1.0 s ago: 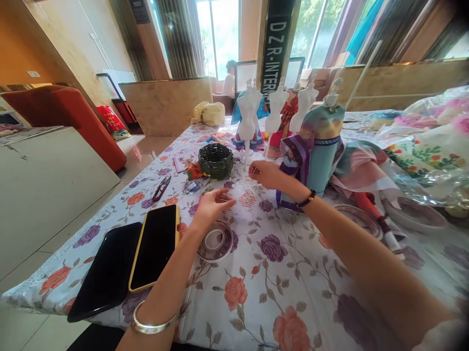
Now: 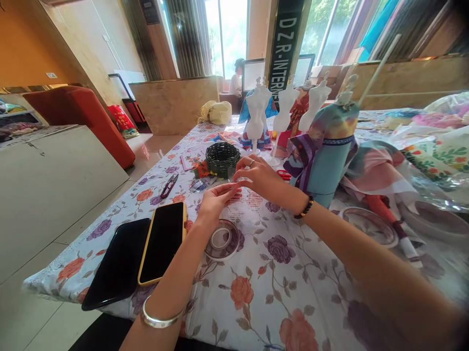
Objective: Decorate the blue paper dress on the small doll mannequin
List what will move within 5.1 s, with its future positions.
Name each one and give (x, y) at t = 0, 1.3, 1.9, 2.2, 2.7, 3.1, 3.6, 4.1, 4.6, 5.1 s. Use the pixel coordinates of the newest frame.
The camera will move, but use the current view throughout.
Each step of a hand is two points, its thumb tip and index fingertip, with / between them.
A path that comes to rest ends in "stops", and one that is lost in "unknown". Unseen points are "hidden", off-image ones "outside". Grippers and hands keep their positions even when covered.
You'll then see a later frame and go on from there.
clear sheet of rhinestone stickers: (247, 203) (245, 206) (242, 208) stops
tiny clear rhinestone: hidden hidden hidden hidden hidden (285, 226) (310, 243) (311, 239) (312, 240) (308, 239)
left hand: (242, 187)/(237, 185) (240, 190)/(236, 187) (235, 195)/(233, 192) (236, 194)/(234, 192) (230, 193)/(230, 184) (290, 214)/(284, 226) (309, 242)/(314, 242) (308, 246)/(316, 240) (308, 245)/(314, 242) (307, 244)/(311, 241)
right hand: (235, 183)/(234, 182) (236, 187)/(239, 187) (232, 193)/(238, 192) (227, 191)/(238, 192) (238, 201)/(246, 205) (292, 239)/(290, 242) (317, 246)/(326, 259) (321, 247)/(324, 258) (323, 250)/(327, 263) (317, 252)/(317, 262)

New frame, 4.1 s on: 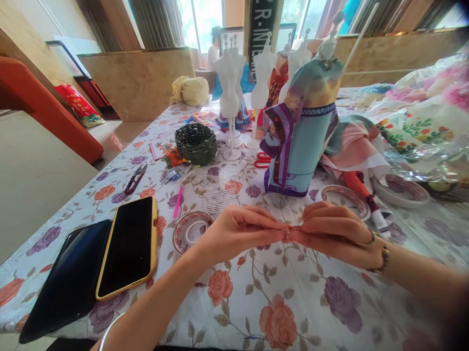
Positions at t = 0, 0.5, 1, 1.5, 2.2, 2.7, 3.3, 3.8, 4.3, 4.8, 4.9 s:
small white tape roll: (196, 231) (196, 231) (196, 231) (196, 231) (196, 231) (191, 227) (284, 213) (276, 231) (270, 226) stops
tiny clear rhinestone: (288, 229) (289, 230) (285, 229) (277, 239) hidden hidden hidden hidden hidden (281, 258) (281, 258)
left hand: (285, 237)/(294, 230) (285, 236)/(291, 231) (284, 234)/(288, 231) (280, 241)/(278, 240) (273, 249)/(285, 255) (277, 247)/(288, 247) (290, 242)/(268, 196) (289, 249)/(289, 198) (288, 244)/(282, 206) (286, 244)/(287, 208) (285, 244)/(287, 210)

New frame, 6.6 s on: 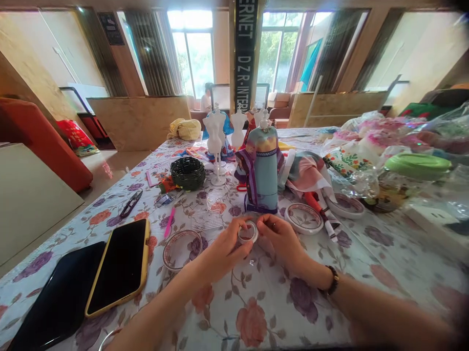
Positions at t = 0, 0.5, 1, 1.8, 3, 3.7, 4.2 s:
small white tape roll: (247, 232) (248, 226) (248, 226) (244, 228) (248, 227) (247, 222) (246, 229)
left hand: (250, 241)/(251, 235) (252, 236)/(250, 248) (249, 234)/(253, 239) (249, 235)/(251, 238) (249, 234)/(253, 236) (248, 235)/(254, 231) (250, 235)/(252, 237)
right hand: (255, 222)/(258, 229) (256, 225)/(258, 230) (255, 226)/(253, 223) (256, 227)/(252, 228) (270, 219)/(270, 224) (262, 227)/(258, 227) (258, 230)/(256, 234)

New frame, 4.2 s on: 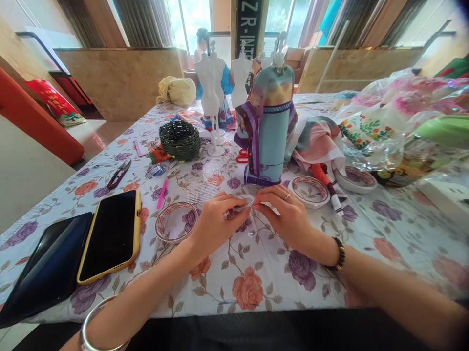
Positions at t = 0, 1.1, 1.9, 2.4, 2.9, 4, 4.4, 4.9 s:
left hand: (248, 208)/(250, 209) (247, 206)/(247, 216) (249, 207)/(249, 214) (250, 206)/(255, 214) (254, 205)/(254, 218) (252, 198)/(253, 212) (254, 205)/(251, 217) (244, 192)/(243, 205)
right hand: (257, 202)/(255, 206) (252, 202)/(252, 204) (254, 202)/(253, 205) (258, 203)/(257, 207) (262, 202)/(258, 205) (256, 196)/(254, 200) (258, 198)/(258, 203) (265, 192)/(263, 199)

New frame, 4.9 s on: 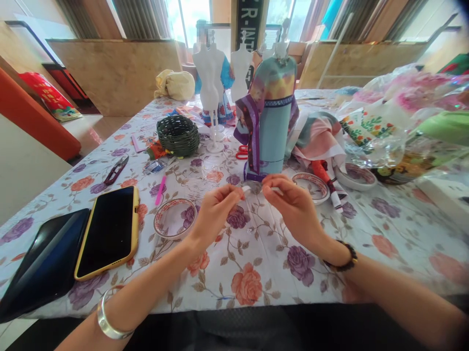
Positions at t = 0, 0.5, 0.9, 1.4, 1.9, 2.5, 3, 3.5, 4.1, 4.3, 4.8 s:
small white tape roll: (236, 193) (161, 154) hidden hidden hidden (176, 172) stops
tiny clear rhinestone: (251, 230) (251, 230) hidden hidden hidden (255, 216) (255, 218) (252, 213) (251, 210) stops
left hand: (243, 189)/(242, 202) (166, 160)/(168, 163) (169, 175)/(170, 177) (176, 178)/(178, 177) (187, 174)/(190, 173) (257, 209)/(257, 219) (256, 218)/(257, 222) (254, 209)/(255, 212) (252, 205)/(254, 208) (251, 205)/(254, 208) (251, 206)/(252, 203)
right hand: (264, 189)/(262, 195) (255, 202)/(250, 203) (248, 221)/(245, 208) (252, 230)/(244, 210) (252, 228)/(243, 206) (252, 213)/(255, 194) (255, 213)/(251, 205) (262, 200)/(257, 205) (258, 204)/(249, 208) (258, 205)/(249, 209) (260, 202)/(251, 204)

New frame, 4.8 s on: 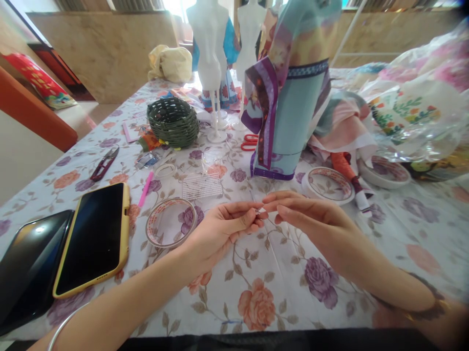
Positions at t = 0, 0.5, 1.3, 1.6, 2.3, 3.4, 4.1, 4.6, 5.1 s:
tiny clear rhinestone: (260, 211) (258, 208) (259, 210) (261, 208) (259, 209) (258, 208) (257, 207) (263, 215) (265, 220)
right hand: (276, 210)/(265, 211) (275, 213)/(259, 210) (273, 214)/(258, 211) (275, 212)/(262, 210) (274, 214)/(260, 211) (274, 217)/(259, 214) (274, 225)/(258, 210) (281, 211)/(269, 207) (271, 215)/(269, 222)

